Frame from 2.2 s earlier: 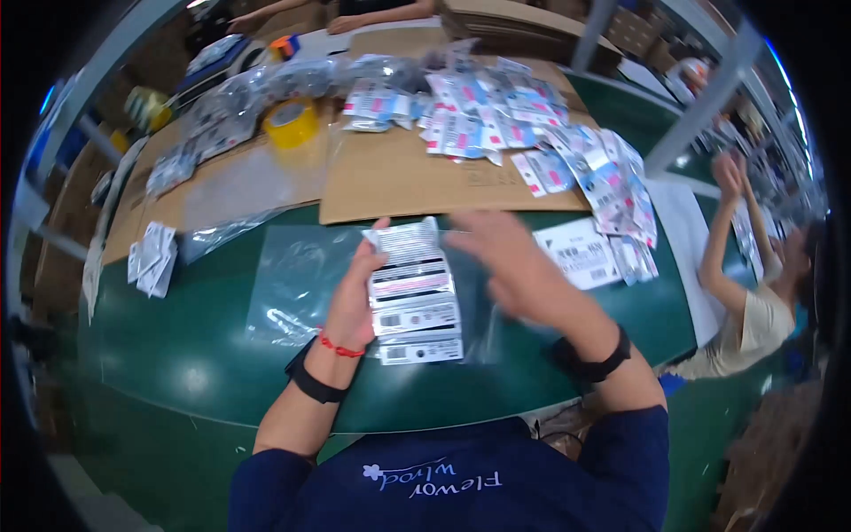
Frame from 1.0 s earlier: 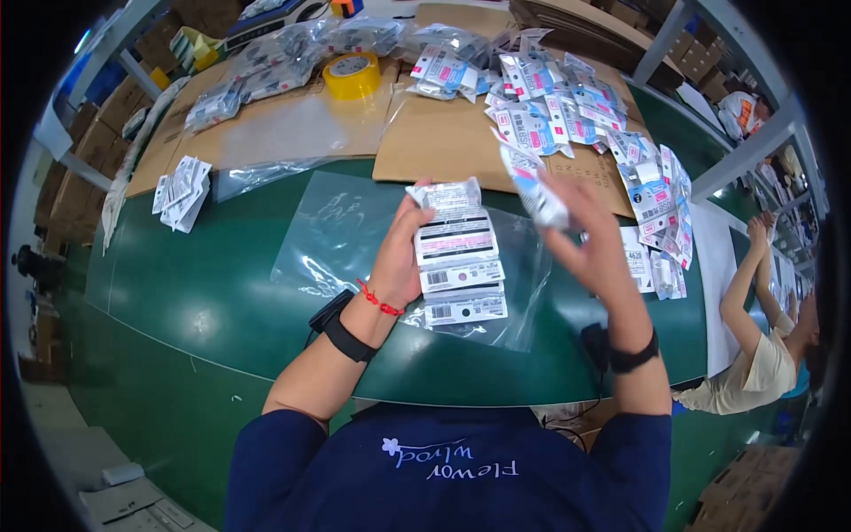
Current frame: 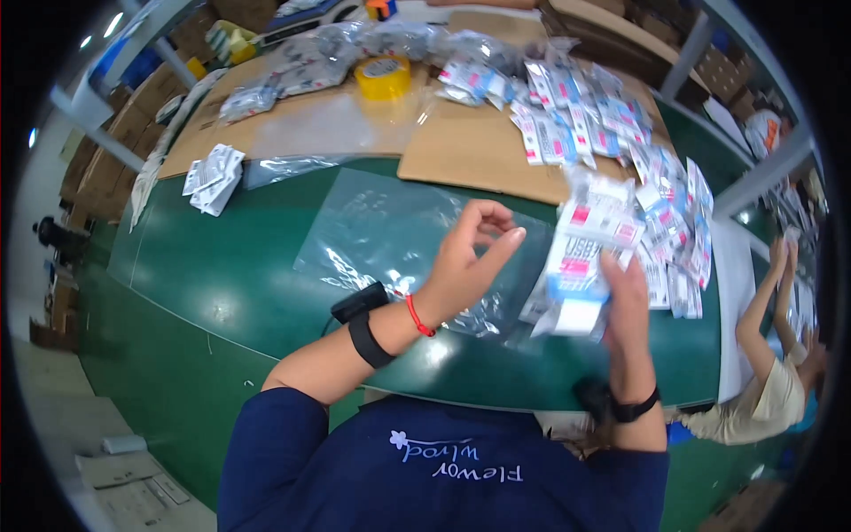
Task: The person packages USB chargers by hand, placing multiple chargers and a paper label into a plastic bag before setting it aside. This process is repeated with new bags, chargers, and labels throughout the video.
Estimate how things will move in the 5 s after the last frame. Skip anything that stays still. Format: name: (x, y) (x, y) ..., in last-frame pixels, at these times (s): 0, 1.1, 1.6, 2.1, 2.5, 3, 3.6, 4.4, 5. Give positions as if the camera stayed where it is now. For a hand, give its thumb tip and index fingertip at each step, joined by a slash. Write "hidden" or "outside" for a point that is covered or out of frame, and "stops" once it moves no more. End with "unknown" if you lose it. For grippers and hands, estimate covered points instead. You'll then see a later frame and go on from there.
clear plastic bag: (410, 250) (442, 250) (425, 243) (433, 256) (442, 271) (453, 291) (465, 294) (458, 284) (495, 301)
stack of USB charger packs: (593, 189) hidden (485, 252) (471, 214) hidden hidden hidden hidden hidden
USB charger pack: (588, 263) (555, 321) (510, 292) (472, 271) (432, 265) (407, 247) (391, 232) (368, 237) (377, 250)
left hand: (518, 245)/(510, 214) (525, 286)/(522, 279) (541, 373)/(546, 354) (547, 397)/(543, 390) (548, 407)/(546, 398) (532, 355)/(542, 317) (468, 263)/(453, 209) (437, 263)/(429, 220) (507, 337)/(518, 286)
right hand: (603, 256)/(597, 231) (545, 306)/(542, 295) (519, 284)/(506, 269) (489, 255)/(482, 242) (468, 269)/(471, 252) (445, 252)/(448, 236) (440, 232)/(455, 210) (518, 318)/(503, 294) (533, 171)/(537, 143)

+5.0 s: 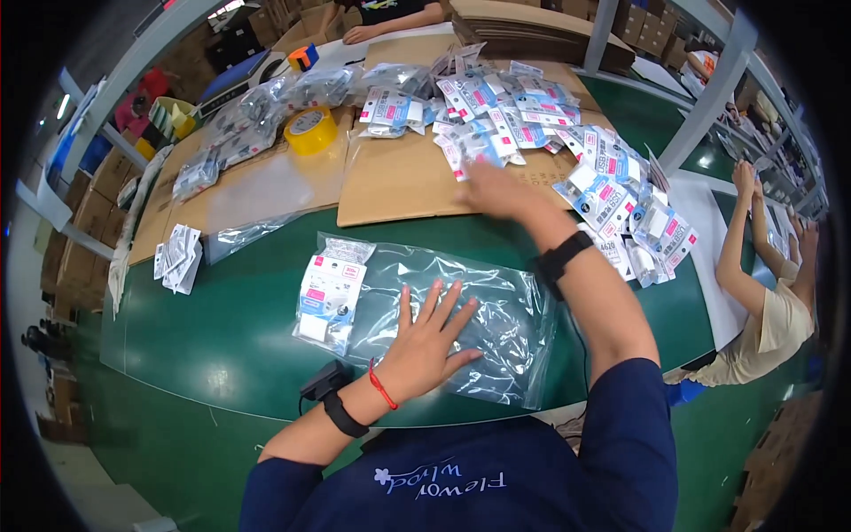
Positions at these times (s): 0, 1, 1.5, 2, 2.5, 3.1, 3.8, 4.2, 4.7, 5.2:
clear plastic bag: (432, 317) (432, 317) (432, 317) (432, 317) (432, 317) (415, 310) (398, 317) (394, 315) (400, 302) (436, 312)
USB charger pack: (475, 146) (375, 253) (415, 265) (493, 280) (596, 250) (532, 344) (393, 306) (388, 293) (359, 290) (365, 277)
USB charger pack: hidden (537, 179) (461, 214) (491, 227) (555, 262) hidden hidden hidden hidden hidden
left hand: (471, 352)/(468, 301) (363, 258)/(369, 239) (401, 270)/(386, 241) (462, 293)/(456, 269) (494, 332)/(484, 322) (495, 340)/(491, 332) (512, 386)/(518, 373) (509, 387)/(510, 376) (493, 373)/(499, 357) (375, 276)/(347, 235)
right hand: (459, 184)/(457, 155) (532, 192)/(548, 163) (469, 217)/(458, 182) (487, 273)/(497, 217) (603, 242)/(596, 228) (517, 335)/(507, 319) (389, 286)/(384, 278) (405, 286)/(400, 291) (390, 284)/(388, 291) (385, 290)/(375, 283)

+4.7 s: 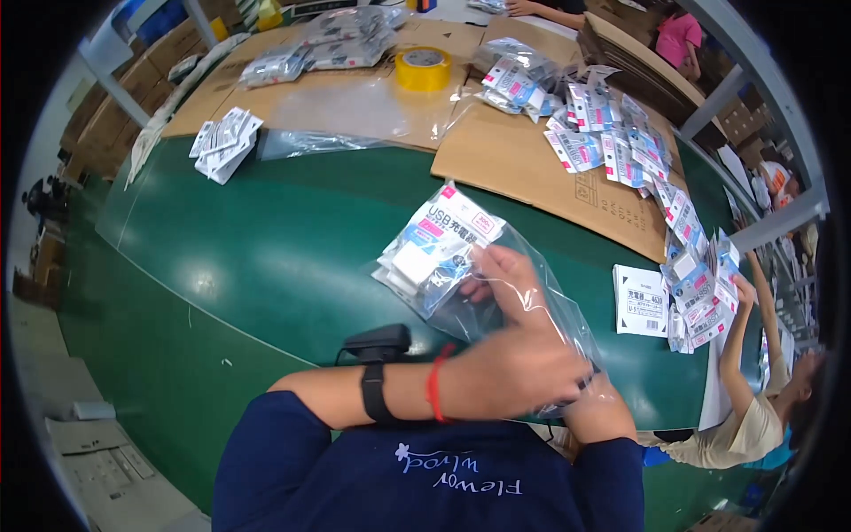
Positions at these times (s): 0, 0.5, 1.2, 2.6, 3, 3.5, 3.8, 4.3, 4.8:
clear plastic bag: (492, 279) (511, 302) (550, 318) stops
USB charger pack: (436, 247) (455, 238) (411, 224) stops
stack of USB charger packs: hidden hidden (679, 277) (620, 288) (630, 308) (552, 317) (567, 328) (546, 310) (618, 310)
USB charger pack: hidden hidden hidden hidden hidden (696, 339) (679, 331) (575, 322) (587, 364)
left hand: (560, 382)/(572, 369) (462, 241)/(451, 188) (491, 320)/(512, 263) (557, 267)/(571, 267) (561, 322)/(564, 274) (494, 276)/(511, 249) (501, 290)/(517, 250) (535, 267)/(552, 243) (585, 329)/(586, 250)
right hand: (472, 255)/(462, 260) (473, 260)/(457, 247) (677, 284)/(694, 269) (593, 315)/(599, 274) (603, 324)/(605, 289) (646, 344)/(661, 321) (667, 347)/(684, 331) (569, 387)/(575, 346) (601, 354)/(611, 305)

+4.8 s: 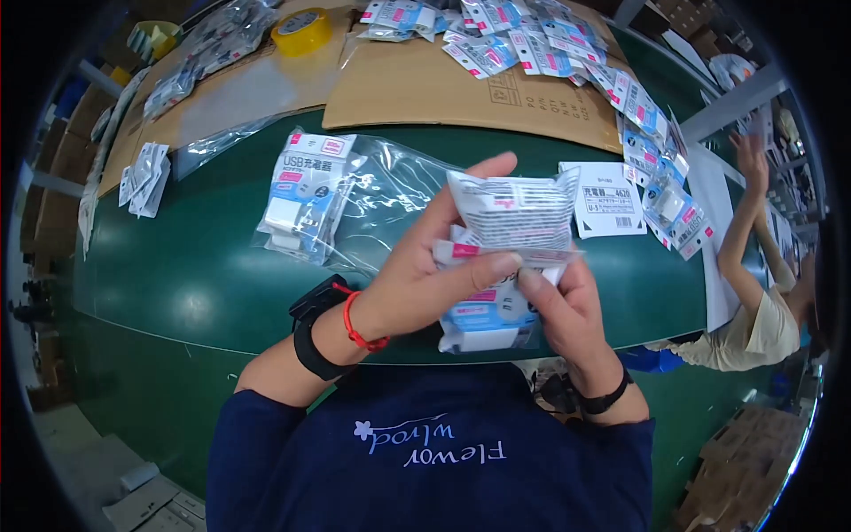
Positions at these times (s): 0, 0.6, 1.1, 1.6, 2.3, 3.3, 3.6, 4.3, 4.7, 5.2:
clear plastic bag: (386, 213) (422, 232) (408, 225) (386, 230) (392, 226) (458, 234) stops
stack of USB charger packs: (513, 213) (572, 242) (459, 233) (408, 208) (403, 180) (433, 163) (433, 163) hidden hidden hidden
USB charger pack: (495, 295) (594, 302) (510, 279) (463, 260) (408, 251) (384, 213) stops
USB charger pack: hidden (679, 221) (679, 221) (679, 221) (679, 221) (682, 226) (691, 221) (468, 220) (484, 245) (559, 223)
USB charger pack: hidden hidden hidden hidden hidden hidden hidden (672, 247) (693, 258) (593, 168)
left hand: (504, 247)/(487, 152) (498, 291)/(487, 282) (512, 326)/(501, 317) (528, 341)/(532, 353) (525, 349)/(530, 367) (446, 271)/(461, 259) (523, 273)/(539, 209) (426, 217)/(458, 208) (425, 236)/(443, 209) (508, 207)/(509, 171)
right hand: (544, 272)/(547, 210) (605, 282)/(595, 253) (511, 265)/(496, 238) (476, 227)/(462, 213) (454, 247)/(449, 241) (707, 229)/(725, 218) (695, 246)/(694, 207) (669, 273)/(674, 258) (682, 256)/(702, 253) (617, 248)/(588, 197)

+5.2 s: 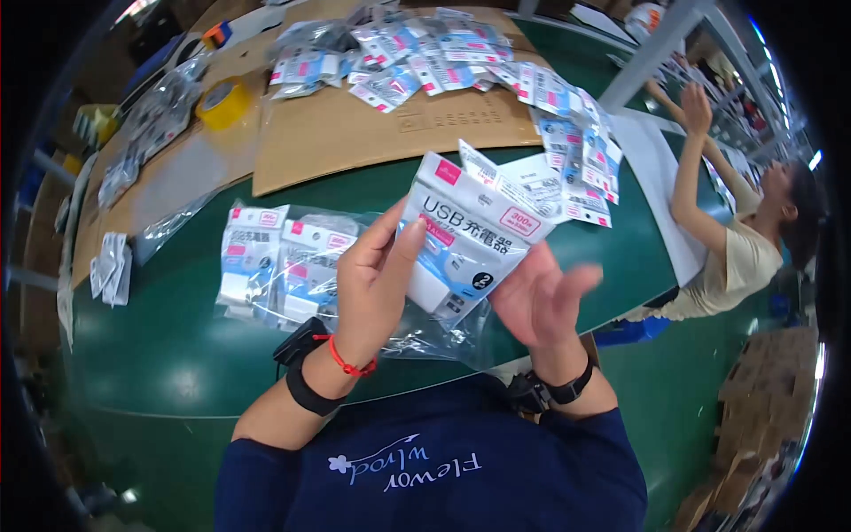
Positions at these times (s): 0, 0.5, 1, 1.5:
clear plastic bag: (372, 293) (372, 293) (355, 279) (346, 288)
USB charger pack: (465, 242) (440, 284) (552, 241) (489, 324)
USB charger pack: (499, 173) (467, 204) (525, 253) hidden
left hand: (422, 236)/(419, 200) (432, 252)/(427, 229) (454, 314)/(437, 304) (448, 318)/(441, 315)
right hand: (541, 246)/(504, 202) (472, 239)/(474, 198) (577, 214)/(566, 201) (478, 307)/(462, 290)

